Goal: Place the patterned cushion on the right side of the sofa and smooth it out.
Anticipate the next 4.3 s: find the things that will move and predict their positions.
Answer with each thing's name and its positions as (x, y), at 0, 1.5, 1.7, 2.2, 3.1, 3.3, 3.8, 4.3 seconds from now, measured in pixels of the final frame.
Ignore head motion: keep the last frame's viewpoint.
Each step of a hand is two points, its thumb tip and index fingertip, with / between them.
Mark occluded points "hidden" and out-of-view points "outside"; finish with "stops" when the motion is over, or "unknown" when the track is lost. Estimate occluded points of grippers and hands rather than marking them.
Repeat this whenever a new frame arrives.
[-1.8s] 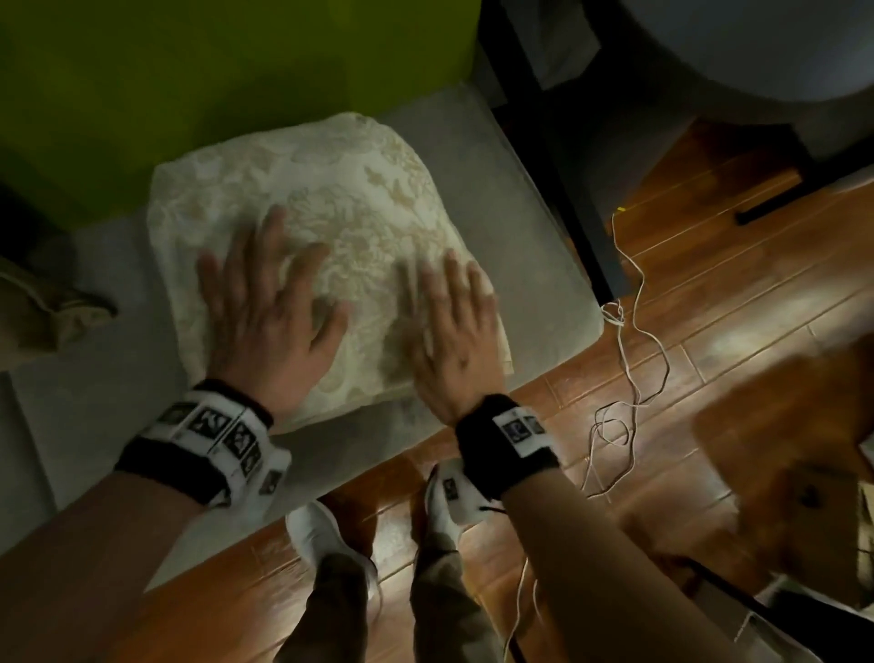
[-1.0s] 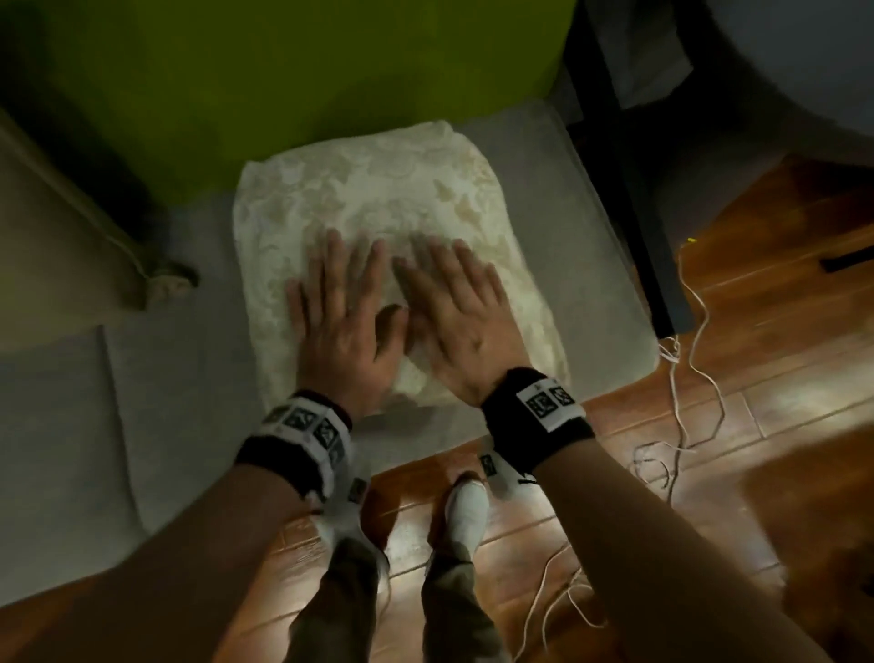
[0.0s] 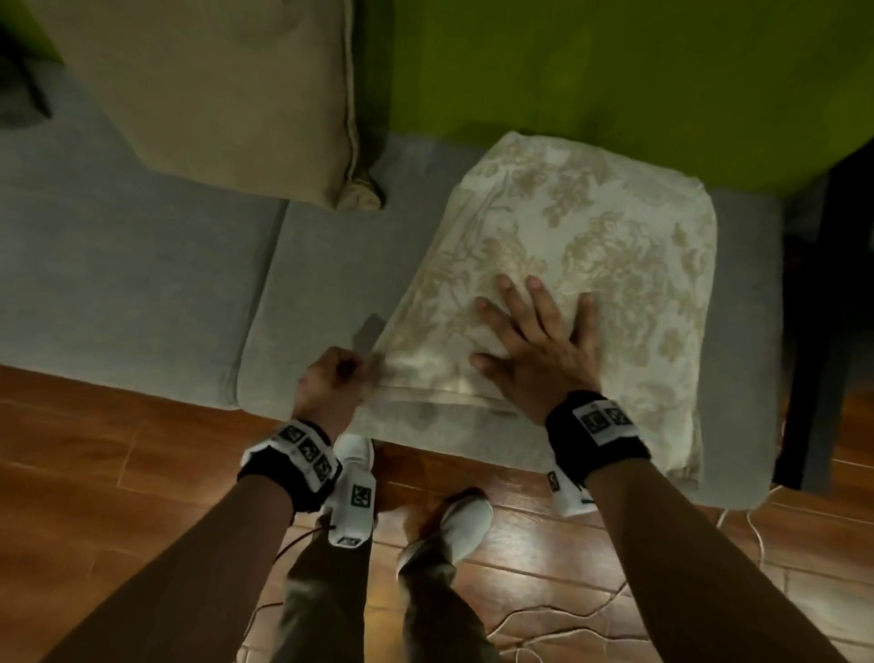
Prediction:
left hand: (374, 363)/(365, 366) (571, 215)/(561, 164) (533, 243)/(520, 194) (477, 149)/(478, 153) (491, 174)/(498, 166) (487, 153)/(497, 141) (473, 161)/(451, 149) (482, 162)/(468, 162)
right hand: (474, 357)/(479, 302) (603, 231)/(611, 187) (622, 269)/(638, 228) (725, 232)/(712, 230) (765, 185)/(766, 183) (744, 199)/(754, 187) (731, 210)/(726, 207) (777, 226)/(790, 201)

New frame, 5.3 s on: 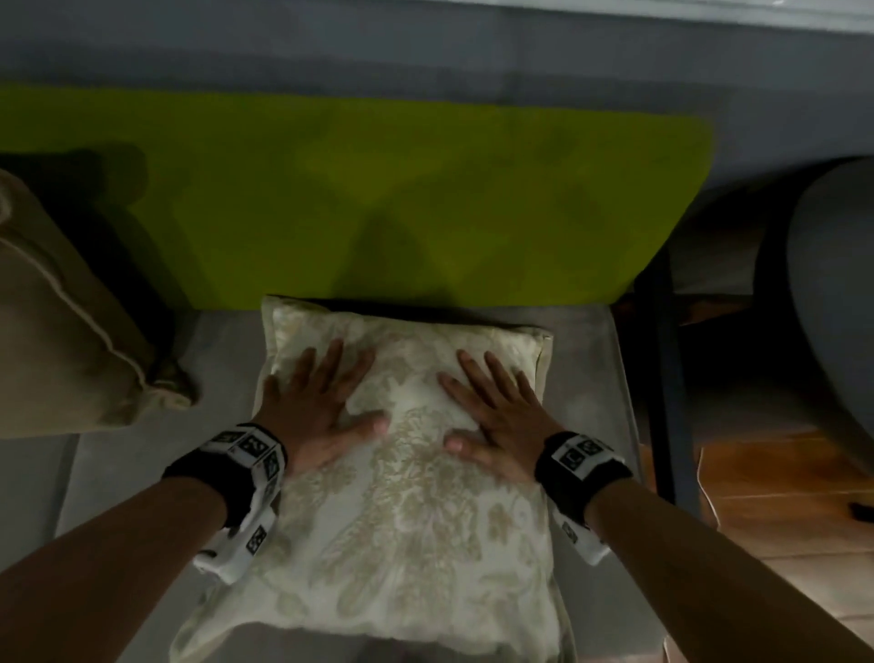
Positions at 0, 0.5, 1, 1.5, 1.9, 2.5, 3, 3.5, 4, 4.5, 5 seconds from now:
cream floral patterned cushion: (400, 468) (394, 465) (388, 478) (386, 472) (389, 474) (391, 473) (386, 473) (387, 482) (397, 481) (385, 461) (393, 471)
left hand: (384, 423)/(368, 354) (330, 402)/(324, 354) (326, 421)/(346, 375) (272, 352)/(280, 367) (254, 366)/(247, 335) (352, 451)/(359, 391) (377, 387)/(400, 345) (244, 336)/(262, 332) (257, 313)/(265, 323) (336, 412)/(357, 348) (331, 459)/(325, 389)
right hand: (447, 446)/(443, 378) (493, 414)/(499, 370) (439, 418)/(428, 366) (553, 358)/(572, 339) (557, 375)/(572, 348) (463, 454)/(471, 394) (445, 377)/(437, 335) (543, 353)/(553, 340) (561, 338)/(567, 318) (458, 419)/(440, 364) (479, 446)/(487, 384)

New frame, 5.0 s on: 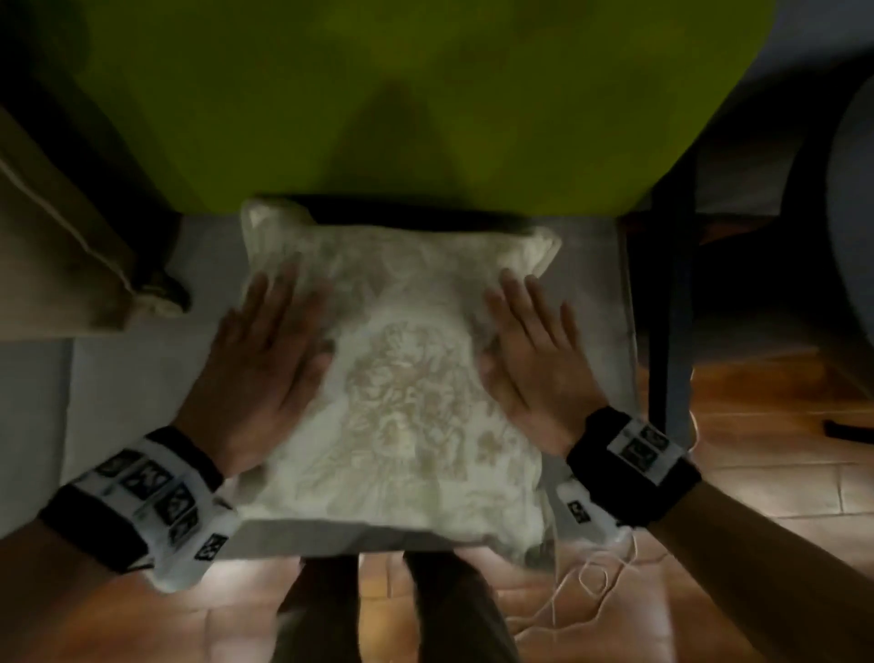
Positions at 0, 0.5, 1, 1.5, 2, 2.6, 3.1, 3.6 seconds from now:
cream floral patterned cushion: (392, 369) (392, 371) (386, 380) (386, 366) (396, 375) (398, 402) (556, 182) (538, 184)
left hand: (329, 355)/(320, 287) (328, 397)/(314, 337) (334, 505)/(329, 426) (229, 489)/(239, 471) (213, 509)/(211, 499) (317, 361)/(305, 348) (442, 258)/(359, 157) (425, 240)/(381, 154)
right hand: (480, 347)/(491, 286) (457, 401)/(483, 345) (421, 510)/(461, 456) (511, 533)/(529, 506) (570, 540)/(561, 519) (516, 362)/(528, 359) (694, 271)/(760, 181) (662, 241)/(710, 158)

